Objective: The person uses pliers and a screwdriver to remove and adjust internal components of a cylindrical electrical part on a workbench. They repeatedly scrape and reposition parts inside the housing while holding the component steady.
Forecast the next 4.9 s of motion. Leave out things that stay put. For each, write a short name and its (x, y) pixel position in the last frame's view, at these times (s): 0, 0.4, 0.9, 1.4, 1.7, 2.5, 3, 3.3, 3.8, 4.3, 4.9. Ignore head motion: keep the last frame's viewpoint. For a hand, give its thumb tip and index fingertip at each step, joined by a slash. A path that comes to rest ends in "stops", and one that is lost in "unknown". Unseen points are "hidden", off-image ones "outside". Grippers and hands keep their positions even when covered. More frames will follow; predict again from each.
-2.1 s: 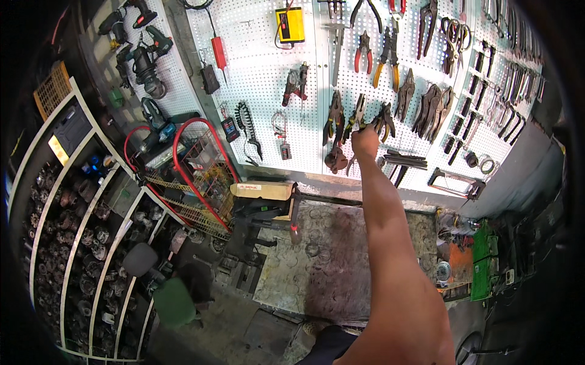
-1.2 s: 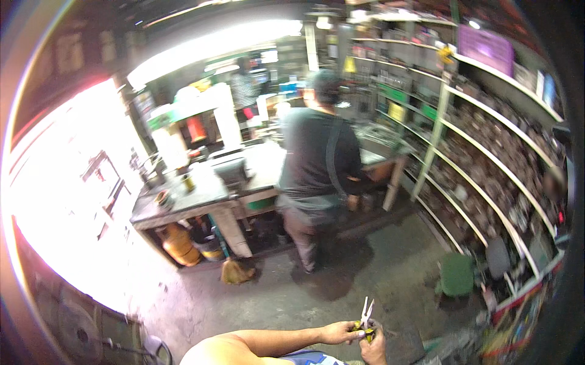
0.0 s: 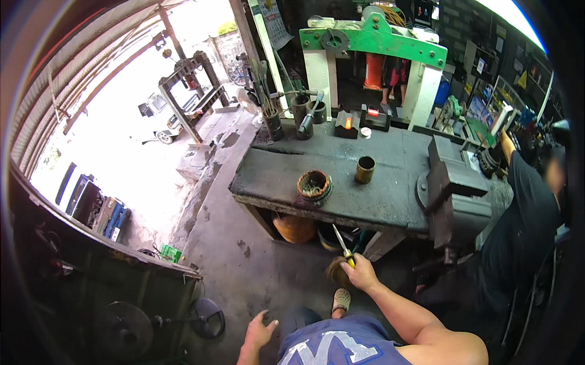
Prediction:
yellow-handled long-nose pliers: (346, 252) (345, 199) (338, 202) (340, 211) (329, 198) (321, 190) (323, 189) (324, 189) (324, 191) (324, 196) (326, 198)
left hand: (278, 322)/(266, 311) (286, 244)/(277, 218) (309, 219)/(300, 183) (308, 223)/(311, 185) (301, 213)/(302, 182) stops
right hand: (341, 264)/(351, 265) (328, 205)/(341, 212) (323, 207)/(330, 208) (335, 216)/(342, 219) (333, 209)/(337, 211) (327, 205)/(330, 204) (330, 201)/(331, 202) (333, 200)/(334, 200) (334, 199)/(335, 199) (331, 203)/(333, 204) (321, 215)/(330, 210)

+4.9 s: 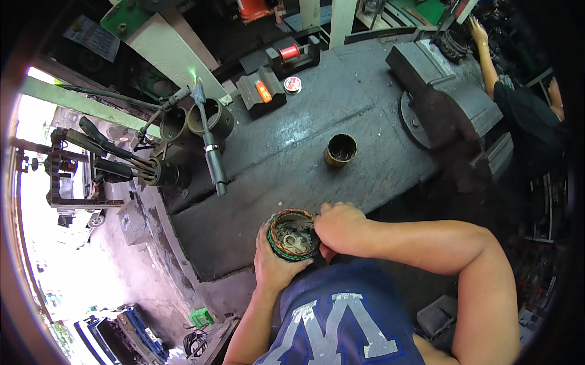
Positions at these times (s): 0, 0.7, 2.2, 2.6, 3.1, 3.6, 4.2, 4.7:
yellow-handled long-nose pliers: (316, 221) (321, 222) (316, 225) (318, 226) (320, 226) (318, 226) (358, 180) (387, 144)
right hand: (331, 248)/(332, 231) (331, 234)/(340, 225) (330, 237)/(338, 229) (325, 248)/(330, 235) (339, 244)/(341, 237) (338, 246)/(340, 236) (337, 245)/(333, 234) (387, 163)/(396, 157)

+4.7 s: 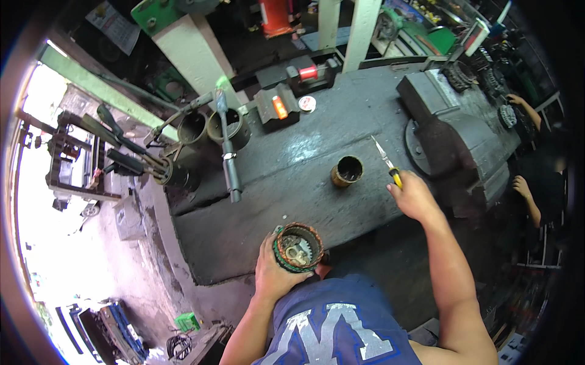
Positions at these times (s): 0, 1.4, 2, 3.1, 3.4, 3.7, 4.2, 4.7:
round alternator housing with copper windings: (298, 247) (300, 249) (297, 248) (296, 249) (284, 253) (283, 250) (284, 247) (288, 245)
black-handled soldering iron: (228, 148) (228, 148) (228, 148) (228, 148) (228, 148) (248, 137) (401, 181) (377, 161)
left hand: (308, 274)/(274, 234) (313, 272)/(278, 231) (309, 274)/(277, 232) (308, 274)/(272, 232) (301, 277)/(266, 243) (299, 270)/(257, 242) (295, 267)/(261, 238) (298, 267)/(263, 234)
right hand: (389, 186)/(398, 181) (322, 256)/(319, 253) (320, 258)/(317, 256) (318, 245)/(316, 236) (246, 174)/(251, 169) (251, 151)/(262, 162) (422, 192)/(424, 179) (396, 158)/(402, 159)

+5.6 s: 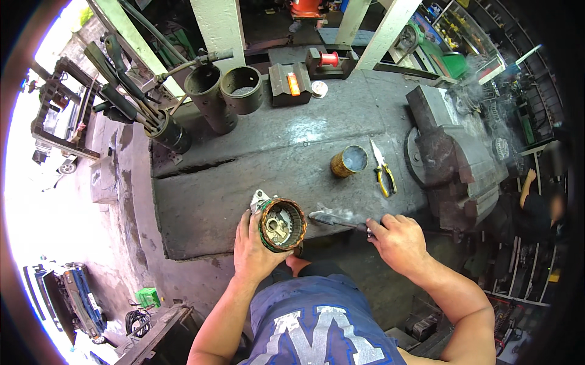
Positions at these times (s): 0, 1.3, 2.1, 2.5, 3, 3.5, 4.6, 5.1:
round alternator housing with copper windings: (282, 224) (278, 227) (279, 226) (278, 225) (267, 219) (267, 219) (264, 228) (265, 229)
black-handled soldering iron: (356, 225) (351, 225) (362, 227) (346, 223) (308, 207) (303, 202) (283, 230) (285, 215)
left hand: (288, 249)/(257, 211) (287, 249)/(252, 213) (287, 249)/(252, 214) (292, 243)/(254, 216) (288, 243)/(249, 208) (286, 245)/(245, 205) (288, 250)/(247, 214) (262, 289)/(238, 270)
right hand: (371, 242)/(370, 224) (367, 238)/(364, 222) (376, 241)/(375, 223) (373, 243)/(372, 220) (332, 219)/(333, 203) (327, 211)/(326, 192) (317, 236)/(306, 220) (318, 216)/(302, 202)

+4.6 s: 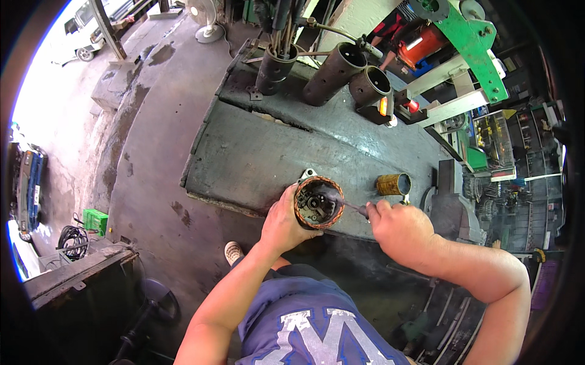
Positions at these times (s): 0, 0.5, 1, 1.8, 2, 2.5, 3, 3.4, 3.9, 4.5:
yellow-handled long-nose pliers: (405, 201) hidden hidden hidden hidden (297, 264) (305, 171) (322, 180) (315, 189) (315, 186)
left hand: (320, 233)/(297, 184) (264, 264)/(248, 235) (366, 253)/(377, 240) (406, 219)/(417, 209) (407, 230)/(421, 221) (309, 272)/(311, 259) (304, 174)/(323, 158) (320, 177)/(336, 172) (311, 191)/(327, 182) (312, 187)/(327, 179)
right hand: (380, 224)/(376, 208) (390, 208)/(379, 193) (391, 207)/(384, 196) (380, 213)/(378, 213) (380, 217)/(380, 213) (386, 219)/(377, 204) (384, 221)/(380, 210) (384, 225)/(381, 221) (382, 229)/(380, 226) (381, 224)/(378, 215)

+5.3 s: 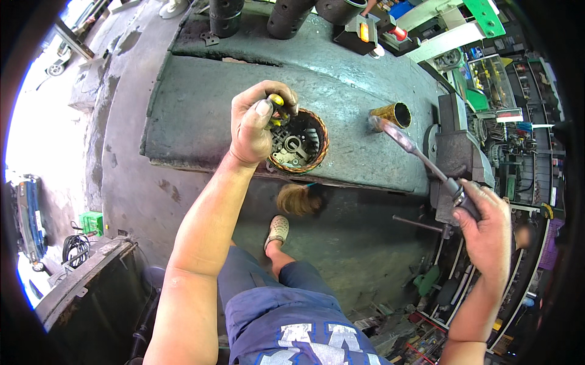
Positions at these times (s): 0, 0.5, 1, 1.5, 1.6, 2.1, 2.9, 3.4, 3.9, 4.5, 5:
yellow-handled long-nose pliers: (276, 109) (282, 111) (278, 109) (279, 109) (280, 108) (285, 112) (286, 113) (314, 126) (226, 114) (216, 113) (216, 113)
round alternator housing with copper windings: (298, 141) (298, 141) (298, 141) (298, 141) (298, 141) (298, 141) (298, 141) (298, 141) (298, 141) (301, 142) (318, 123)
black-handled soldering iron: (435, 171) (408, 92) (346, 4) stops
left hand: (266, 105)/(290, 101) (265, 111)/(286, 109) (269, 115)/(287, 114) (270, 115)/(288, 114) (266, 113)/(286, 113) (258, 113)/(279, 110) (265, 114)/(284, 109) (267, 113)/(286, 103) (230, 124)/(227, 104) (270, 178)/(277, 112) (293, 157)/(301, 102)
right hand: (458, 214)/(465, 183) (417, 116)/(396, 109) (346, 12)/(327, 17) (476, 172)/(502, 165) (479, 196)/(496, 200) (477, 200)/(482, 204) (477, 198)/(482, 203) (470, 194)/(478, 200) (434, 197)/(458, 192) (311, 147)/(307, 155) (318, 132)/(310, 150)

